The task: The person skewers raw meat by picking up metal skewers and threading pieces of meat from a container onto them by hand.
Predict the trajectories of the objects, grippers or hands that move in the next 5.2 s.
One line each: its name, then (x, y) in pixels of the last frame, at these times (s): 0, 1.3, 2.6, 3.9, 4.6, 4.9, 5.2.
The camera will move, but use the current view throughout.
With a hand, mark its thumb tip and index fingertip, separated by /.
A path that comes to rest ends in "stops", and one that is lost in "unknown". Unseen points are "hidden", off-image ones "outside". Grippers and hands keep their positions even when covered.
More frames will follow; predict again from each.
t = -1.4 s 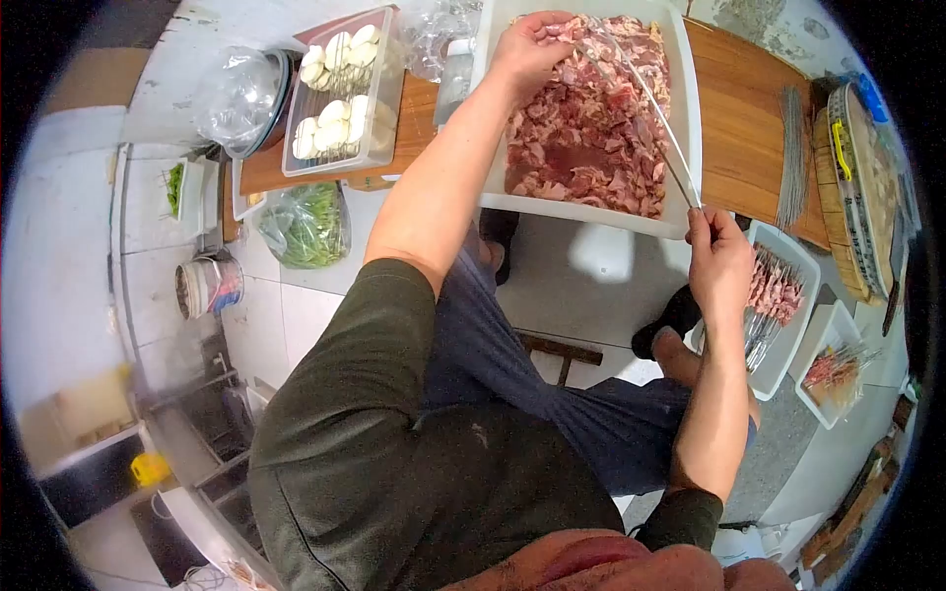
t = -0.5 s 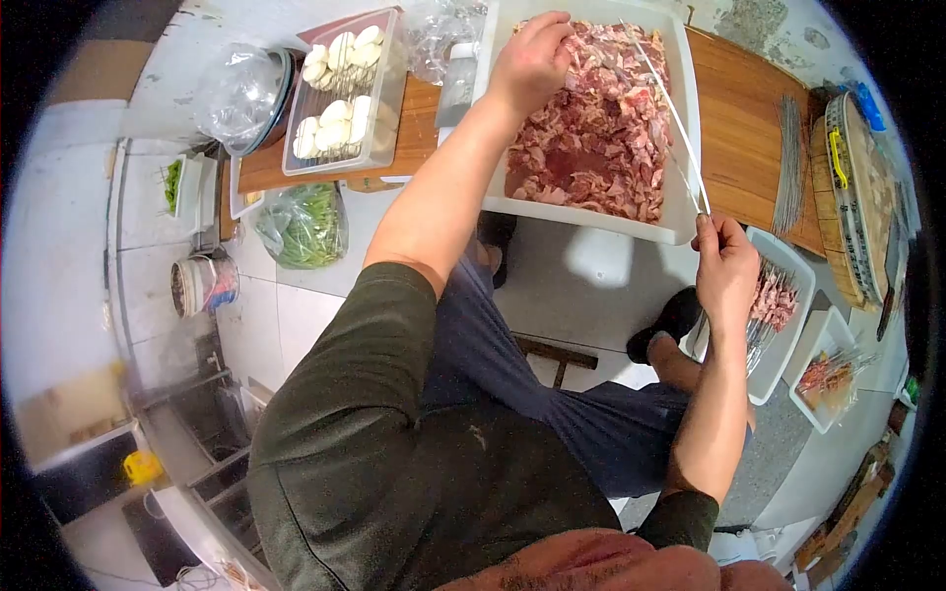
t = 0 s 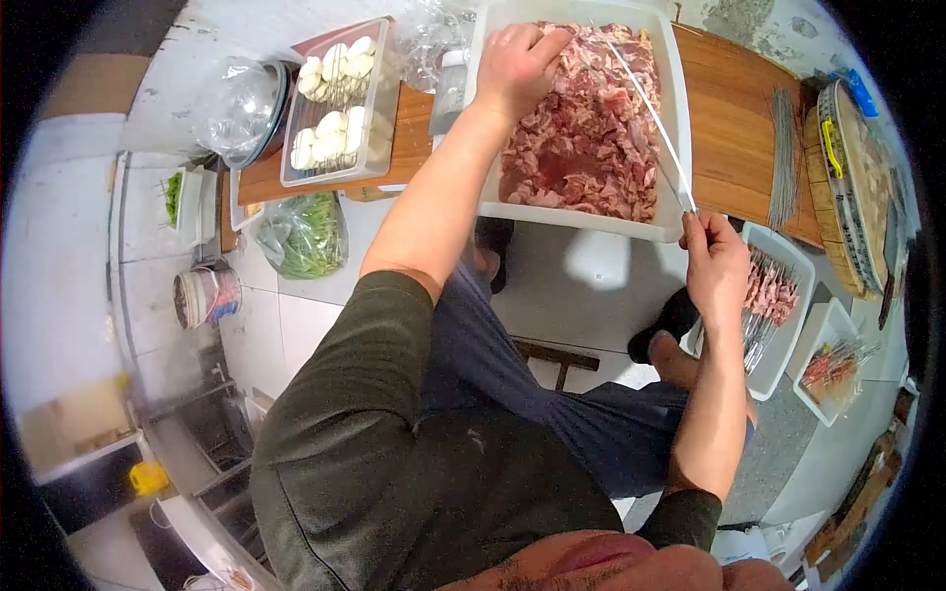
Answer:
metal skewer: (641, 130) (642, 126) (624, 127) (619, 122) stops
metal skewer: (658, 121) (658, 120) (642, 117) (635, 106) stops
left hand: (553, 50)/(565, 36) (568, 42)/(574, 38) (541, 26)/(542, 26) (544, 27)/(555, 29) (546, 28)/(559, 30) (553, 32)/(562, 32) (547, 26)/(565, 27)
right hand: (691, 219)/(690, 225) (690, 212)/(692, 218) (682, 214)/(685, 217) (680, 212)/(685, 215) (678, 206)/(683, 218) stops

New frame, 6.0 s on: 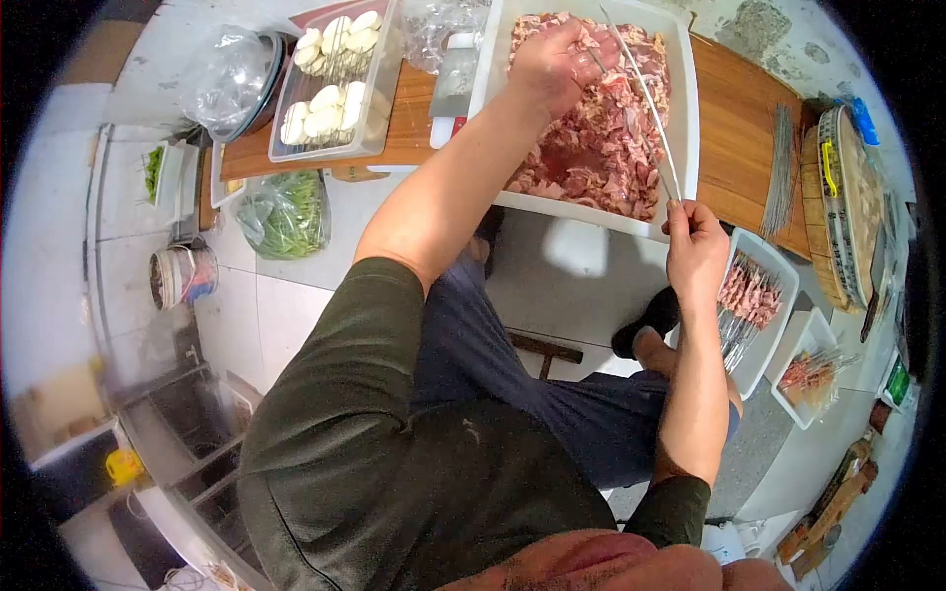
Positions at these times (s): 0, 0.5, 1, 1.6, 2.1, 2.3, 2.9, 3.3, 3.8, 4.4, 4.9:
metal skewer: (631, 117) (631, 113) (632, 112) (635, 101) (646, 114) (675, 146) (785, 343) (745, 313) (747, 310) hidden hidden
metal skewer: (649, 99) (649, 94) (648, 94) (653, 96) (663, 109) (696, 125) (798, 336) (753, 313) (765, 306) (769, 140) (667, 130)
piece of raw meat: (582, 40) (583, 40) (596, 47) (609, 55) (625, 66) (711, 155) (795, 317) hidden hidden hidden hidden
piece of fatty raw meat: hidden hidden hidden hidden hidden hidden hidden hidden hidden (569, 62) (594, 46)
left hand: (572, 25)/(586, 28) (565, 16)/(583, 21) (579, 22)/(591, 26) (609, 50)/(605, 51) (625, 65)/(618, 65) (632, 76)/(632, 71) (540, 123)/(542, 108) (552, 109)/(552, 97) (525, 138)/(523, 126) (584, 76)/(584, 58) (591, 41)/(597, 37)
right hand: (676, 202)/(675, 216) (672, 201)/(670, 209) (672, 199)/(669, 216) (665, 191)/(659, 203) (669, 197)/(661, 210) (700, 210)/(698, 218) (770, 378)/(765, 380) (729, 340)/(725, 339) (762, 347)/(756, 342) (756, 232)/(741, 229) (697, 218)/(691, 214)

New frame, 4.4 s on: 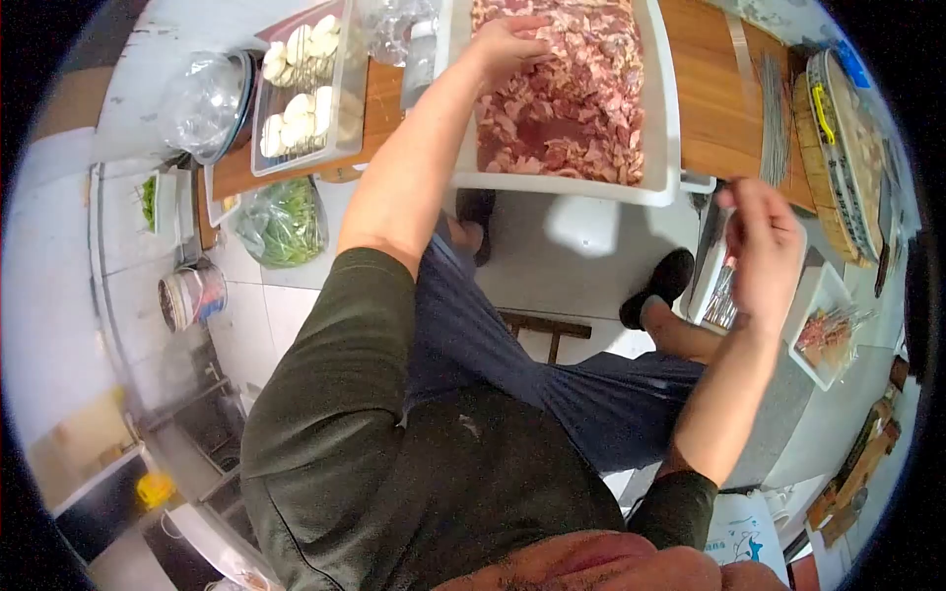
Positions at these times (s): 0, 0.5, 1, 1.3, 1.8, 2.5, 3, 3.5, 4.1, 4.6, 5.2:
metal skewer: (746, 81) (637, 86) (626, 91) (620, 89) (613, 86) (614, 79) (602, 78) stops
piece of fatty raw meat: (529, 33) (547, 11) (545, 9) (539, 4) (533, 0) outside (531, 2) (533, 2) (537, 4) stops
left hand: (547, 45)/(545, 27) (541, 7)/(549, 1) (541, 6)/outside outside/(543, 1) (534, 2)/outside outside outside outside outside outside outside
right hand: (746, 184)/(730, 183) (682, 176)/(676, 173) (677, 185)/(673, 176) (679, 183)/(678, 176) (673, 184)/(672, 174) (667, 179)/(664, 170) (661, 176)/(657, 173) (660, 172)/(653, 172) (659, 175)/(655, 171) (655, 173)/(650, 170) (646, 170)/(640, 168)

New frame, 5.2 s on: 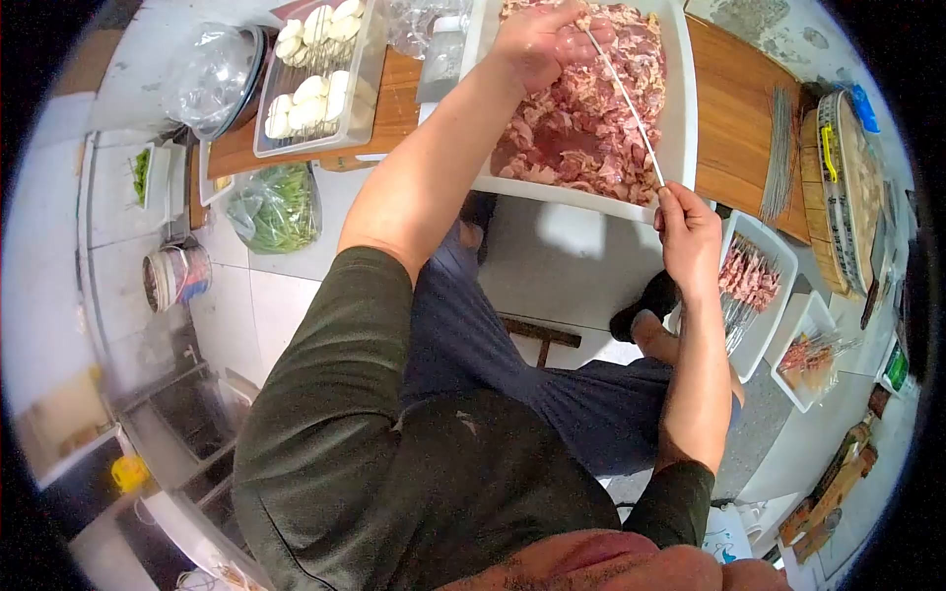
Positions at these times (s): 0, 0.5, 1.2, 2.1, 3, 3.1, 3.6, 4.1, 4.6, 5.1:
metal skewer: (630, 102) (628, 100) (640, 102) (684, 120) (767, 164) (780, 181) (788, 207) (766, 182) (763, 167) (654, 125)
piece of fatty raw meat: (584, 22) (592, 27) (611, 55) (671, 86) (782, 110) (791, 134) (804, 134) (780, 112) (775, 120) (638, 88)
piece of raw meat: hidden hidden hidden hidden hidden hidden hidden hidden (542, 83) (546, 15)
left hand: (569, 4)/(594, 10) (578, 10)/(601, 27) (593, 64)/(589, 67) (527, 118)/(533, 114) (540, 112)/(524, 105) (540, 113)/(520, 105) (544, 117)/(530, 107) (528, 78)/(529, 73) (539, 91)/(541, 74) (546, 20)/(550, 11)
right hand: (664, 194)/(657, 191) (655, 185)/(646, 184) (667, 172)/(665, 170) (704, 197)/(697, 191) (742, 255)/(722, 249) (742, 288)/(711, 281) (763, 386)/(720, 319) (719, 297)/(708, 256) (724, 238)/(712, 228) (683, 219)/(676, 210)

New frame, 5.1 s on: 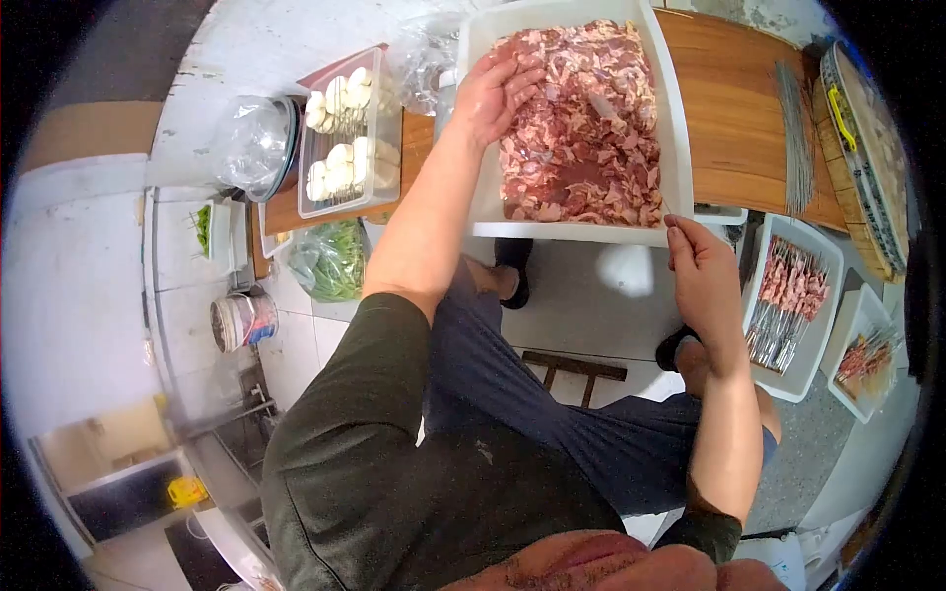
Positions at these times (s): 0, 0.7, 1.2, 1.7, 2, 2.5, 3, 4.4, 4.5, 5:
metal skewer: (627, 140) (607, 137) (609, 129) (606, 124) (605, 124) (605, 126) (603, 129) (610, 127) (610, 126) (601, 124)
piece of fatty raw meat: (602, 106) (579, 105) (588, 99) (586, 97) stops
piece of raw meat: (511, 56) (524, 61) (534, 57) (535, 55) (531, 54) (535, 57) (537, 64) (535, 64) (532, 63) (529, 58)
left hand: (511, 61)/(515, 50) (505, 53)/(517, 52) (540, 68)/(537, 49) (542, 65)/(546, 54) (523, 53)/(535, 47) (520, 54)/(537, 47) (525, 50)/(538, 57) (512, 53)/(534, 51) (509, 53)/(533, 50) (511, 46)/(525, 55)
right hand: (674, 233)/(670, 226) (661, 224)/(660, 218) (667, 223)/(665, 215) (664, 219)/(665, 212) (665, 218)/(667, 210) (664, 220)/(664, 211) (661, 219)/(663, 211) (669, 215)/(668, 208) (668, 215)/(667, 208) (658, 216)/(656, 214)

